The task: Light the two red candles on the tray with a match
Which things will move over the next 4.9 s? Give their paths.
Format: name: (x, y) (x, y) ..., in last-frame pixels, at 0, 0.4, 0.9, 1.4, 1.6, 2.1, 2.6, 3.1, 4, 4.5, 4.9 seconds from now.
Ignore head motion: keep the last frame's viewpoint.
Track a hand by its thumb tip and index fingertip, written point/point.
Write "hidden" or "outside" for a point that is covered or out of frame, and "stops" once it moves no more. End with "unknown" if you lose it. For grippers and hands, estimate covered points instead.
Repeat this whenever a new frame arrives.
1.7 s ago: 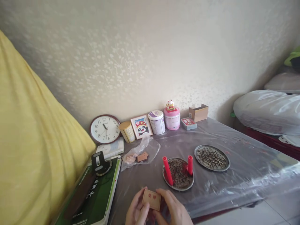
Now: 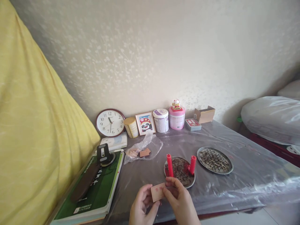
small brown matchbox: (158, 192) (161, 195) (162, 197) (161, 194) (160, 196) (160, 192) (161, 193) (159, 201) (169, 202) (162, 208) (155, 203)
wooden matchstick: hidden hidden hidden hidden hidden hidden hidden hidden (171, 183) (164, 185) (163, 190)
left hand: (157, 199)/(152, 187) (158, 201)/(155, 190) (159, 204)/(156, 192) (157, 200)/(156, 189) (153, 194)/(155, 190) (146, 189)/(147, 186) (157, 199)/(153, 187) (163, 206)/(160, 191) (163, 208)/(160, 192) (165, 211)/(164, 190) (155, 201)/(157, 190)
right hand: (164, 187)/(165, 180) (167, 186)/(167, 181) (169, 186)/(167, 182) (167, 203)/(159, 183) (165, 204)/(157, 185) (167, 200)/(160, 183) (168, 200)/(161, 181) (164, 198)/(158, 201) (172, 177)/(172, 185) (164, 185)/(164, 192) (163, 190)/(164, 197)

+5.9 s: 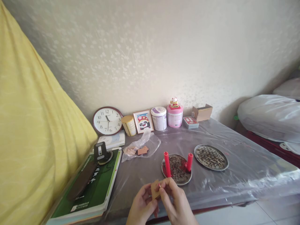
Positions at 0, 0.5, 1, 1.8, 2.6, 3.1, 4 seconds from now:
small brown matchbox: (155, 190) (155, 190) (155, 190) (152, 187) (146, 185) stops
wooden matchstick: (160, 186) (160, 186) (160, 186) (164, 182) stops
left hand: (156, 199)/(157, 185) (156, 198)/(156, 184) (155, 198)/(154, 184) (151, 195)/(153, 182) (142, 192)/(149, 181) stops
right hand: (161, 187)/(162, 193) (161, 187)/(162, 193) (161, 188)/(162, 195) (164, 183)/(164, 189) (164, 182)/(161, 176) (165, 185)/(159, 181) (167, 185)/(164, 181)

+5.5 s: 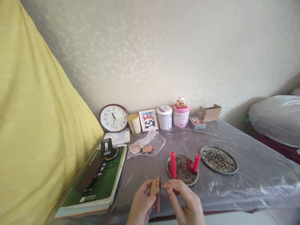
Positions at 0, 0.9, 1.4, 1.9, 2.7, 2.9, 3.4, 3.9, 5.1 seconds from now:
small brown matchbox: (156, 186) (155, 186) (155, 186) (159, 205) (149, 185) (153, 187) (132, 177) (127, 173) (128, 173)
wooden matchstick: (165, 187) (166, 187) (165, 189) (168, 183) (168, 182) (167, 187) (169, 177) (170, 176) (173, 168)
left hand: (154, 194)/(159, 183) (153, 194)/(158, 181) (153, 193)/(157, 182) (153, 218)/(158, 192) (147, 191)/(151, 180) (152, 195)/(154, 182) (132, 186)/(136, 176) (122, 175)/(128, 167) (125, 175)/(129, 170)
right hand: (171, 190)/(167, 191) (172, 190)/(169, 188) (173, 193)/(169, 193) (172, 186)/(168, 184) (173, 184)/(170, 184) (172, 190)/(169, 190) (174, 177)/(172, 181) (177, 177)/(174, 183) (180, 167)/(175, 172)

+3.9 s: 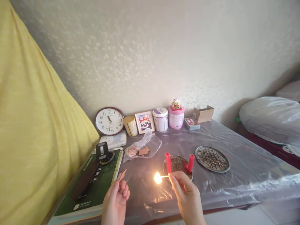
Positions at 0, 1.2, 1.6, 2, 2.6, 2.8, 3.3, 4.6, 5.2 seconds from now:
wooden matchstick: (165, 177) (167, 169) (174, 162) (177, 157) (172, 156) (172, 156) (173, 156) (199, 156) (196, 156)
left hand: (117, 179)/(124, 170) (120, 178)/(125, 173) (120, 178)/(125, 173) (120, 178)/(125, 173) (119, 177)/(125, 172) (120, 177)/(125, 172) (120, 177)/(125, 173) (124, 177)/(128, 174) (124, 178)/(126, 181)
right hand: (171, 177)/(169, 183) (174, 167)/(170, 172) (181, 161)/(178, 163) (184, 160)/(182, 159) (178, 159)/(176, 159) (178, 158)/(177, 158) (179, 158)/(178, 159) (206, 155)/(202, 161) (203, 156)/(200, 161)

